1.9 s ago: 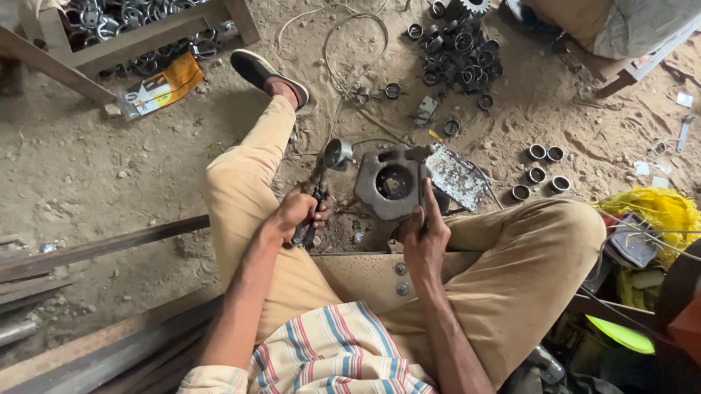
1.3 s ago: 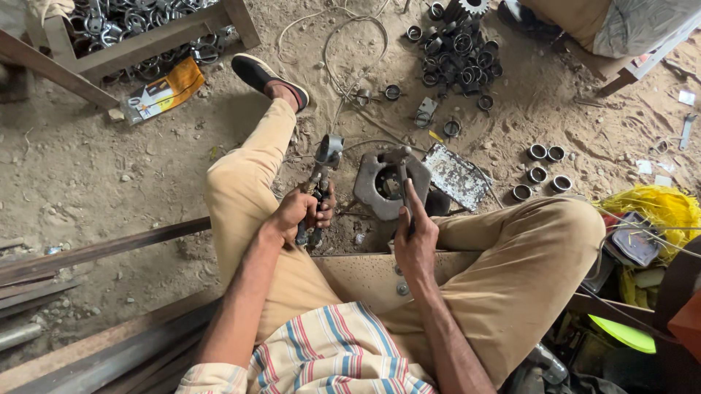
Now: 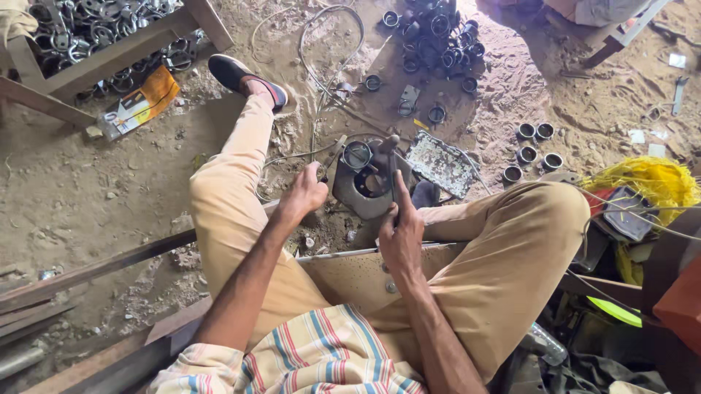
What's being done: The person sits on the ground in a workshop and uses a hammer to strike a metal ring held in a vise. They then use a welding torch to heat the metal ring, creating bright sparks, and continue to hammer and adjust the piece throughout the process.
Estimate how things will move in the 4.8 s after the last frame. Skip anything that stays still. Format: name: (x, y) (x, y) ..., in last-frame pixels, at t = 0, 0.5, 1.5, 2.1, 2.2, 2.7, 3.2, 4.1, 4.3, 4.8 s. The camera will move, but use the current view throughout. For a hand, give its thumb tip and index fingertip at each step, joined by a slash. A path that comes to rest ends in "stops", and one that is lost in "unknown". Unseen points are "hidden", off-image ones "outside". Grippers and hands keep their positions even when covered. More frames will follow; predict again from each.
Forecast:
ball-peen hammer: (393, 175) (389, 178) (369, 184) (371, 182) (364, 186) (372, 181) (358, 187) (361, 187) (378, 179) (389, 179)
black-handled pliers: (325, 170) (324, 168) (302, 181) (301, 180) (302, 180) (305, 183) (321, 189) (319, 189) (317, 192) (324, 186)
left hand: (318, 181)/(313, 157) (322, 180)/(312, 159) (292, 196)/(286, 175) (291, 196)/(286, 175) (291, 194)/(286, 172) (299, 196)/(295, 178) (316, 205)/(307, 185) (315, 210)/(307, 186) (314, 211)/(317, 197) (321, 205)/(312, 179)
right hand: (396, 207)/(401, 169) (393, 208)/(396, 170) (378, 216)/(376, 176) (378, 215)/(376, 180) (377, 216)/(373, 177) (381, 213)/(377, 175) (374, 217)/(366, 182) (377, 219)/(371, 181) (384, 208)/(388, 174) (387, 206)/(396, 177)

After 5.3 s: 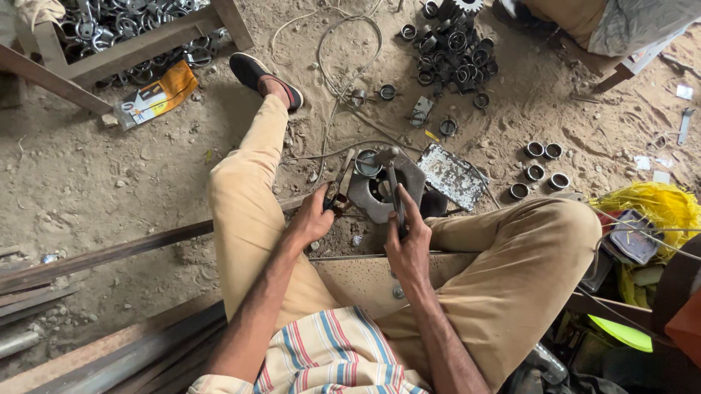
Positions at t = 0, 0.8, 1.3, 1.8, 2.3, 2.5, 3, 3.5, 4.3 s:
ball-peen hammer: (393, 186) (382, 186) (407, 186) (406, 184) (417, 183) (421, 186) (415, 186) (405, 186) (405, 186)
black-handled pliers: (338, 194) (319, 184) (342, 212) (341, 203) (348, 215) (358, 223) (321, 219) (293, 185) (326, 193)
left hand: (329, 208)/(325, 180) (316, 204)/(325, 187) (336, 231)/(351, 213) (331, 206)/(351, 210) (341, 224)/(357, 204) (352, 243)/(364, 211) (327, 225)/(333, 224) (305, 203)/(292, 188) (310, 217)/(310, 181)
right hand: (394, 214)/(402, 184) (387, 218)/(391, 186) (403, 213)/(415, 183) (403, 214)/(415, 181) (412, 212)/(424, 181) (414, 209)/(426, 182) (410, 211)/(423, 181) (403, 215)/(414, 184) (403, 213)/(413, 184)

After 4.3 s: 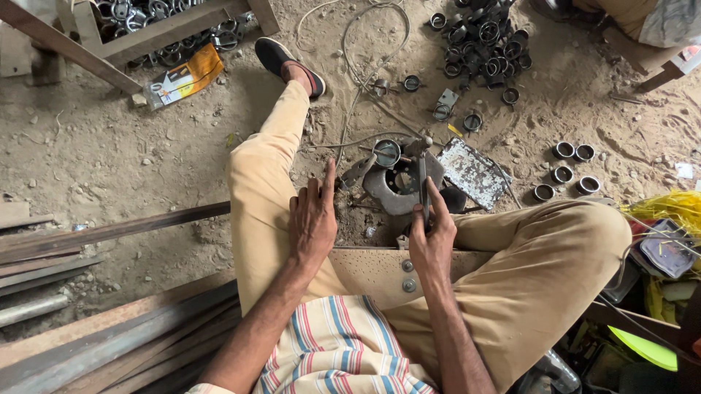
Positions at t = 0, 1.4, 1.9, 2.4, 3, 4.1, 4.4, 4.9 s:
ball-peen hammer: (423, 180) (407, 179) (417, 180) (405, 183) (418, 178) (401, 192) (397, 197) (394, 198)
black-handled pliers: (342, 182) (334, 172) (331, 183) (335, 190) (339, 177) (350, 168) stops
left hand: (324, 205)/(326, 169) (332, 198)/(326, 171) (334, 191)/(336, 181) (340, 200)/(341, 190) (342, 191)/(340, 175) (349, 178)/(343, 161) (349, 179)/(343, 163) (343, 178)/(335, 160)
right hand: (419, 207)/(431, 177) (409, 210)/(417, 178) (416, 209)/(425, 178) (407, 210)/(414, 179) (417, 205)/(426, 175) (406, 223)/(410, 192) (403, 227)/(407, 196) (402, 227)/(403, 195)

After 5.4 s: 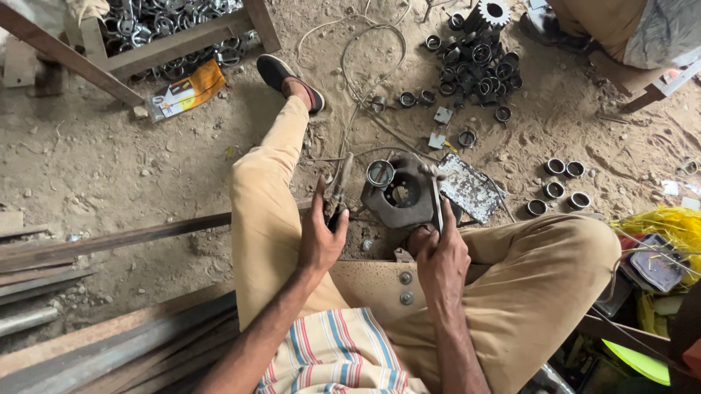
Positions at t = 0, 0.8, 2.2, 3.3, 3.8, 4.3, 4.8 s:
ball-peen hammer: (437, 202) (416, 200) stops
black-handled pliers: (334, 199) (384, 238) (389, 242) (389, 243) (389, 244) (397, 275) (400, 285)
left hand: (347, 210)/(320, 175) (362, 239)/(389, 210) (372, 241)/(392, 239) (372, 240)/(392, 239) (373, 240)/(391, 239) (389, 270)/(400, 268) (384, 275)/(394, 275)
right hand: (436, 234)/(450, 200) (445, 219)/(456, 203) (400, 238)/(402, 227) (399, 239)/(402, 222) (400, 240)/(401, 224) (420, 209)/(399, 191) (416, 214)/(411, 183)

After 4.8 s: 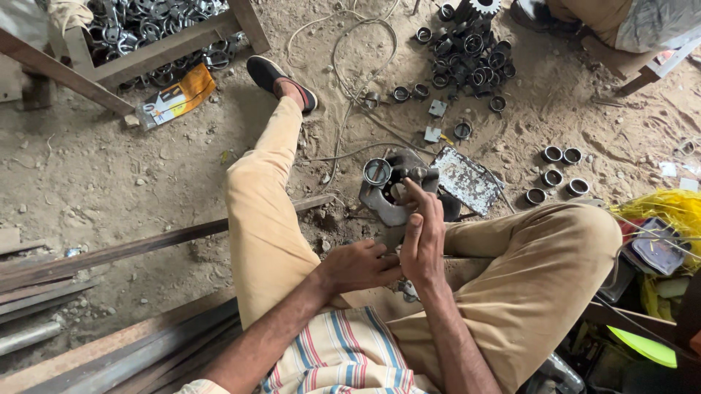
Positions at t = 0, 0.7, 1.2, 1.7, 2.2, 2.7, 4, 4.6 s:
black-handled pliers: (403, 282) (405, 265) (403, 221) (443, 226) (439, 224) (436, 226) stops
left hand: (386, 273)/(397, 272) (383, 258)/(390, 248) (401, 263)/(389, 224) (259, 199)/(273, 189) (269, 171)/(285, 169) (274, 147)/(288, 150) (266, 159)/(287, 155) (281, 147)/(296, 148)
right hand: (416, 212)/(408, 180) (457, 204)/(435, 186) (404, 223)/(390, 207) (456, 216)/(444, 208) (452, 217)/(439, 211) (451, 216)/(439, 213) (444, 213)/(437, 211) (437, 213)/(434, 211)

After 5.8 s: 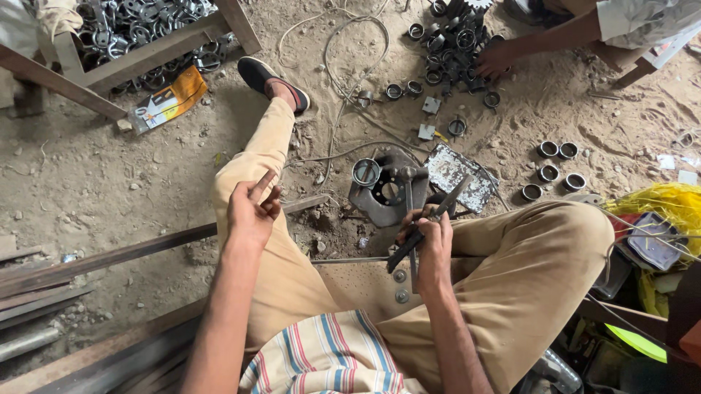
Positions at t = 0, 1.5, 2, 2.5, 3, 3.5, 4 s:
left hand: (252, 184)/(259, 180) (261, 164)/(275, 166) (265, 157)/(286, 162) (265, 154)/(285, 161) (268, 153)/(287, 161) (275, 150)/(286, 158) (275, 154)/(286, 162)

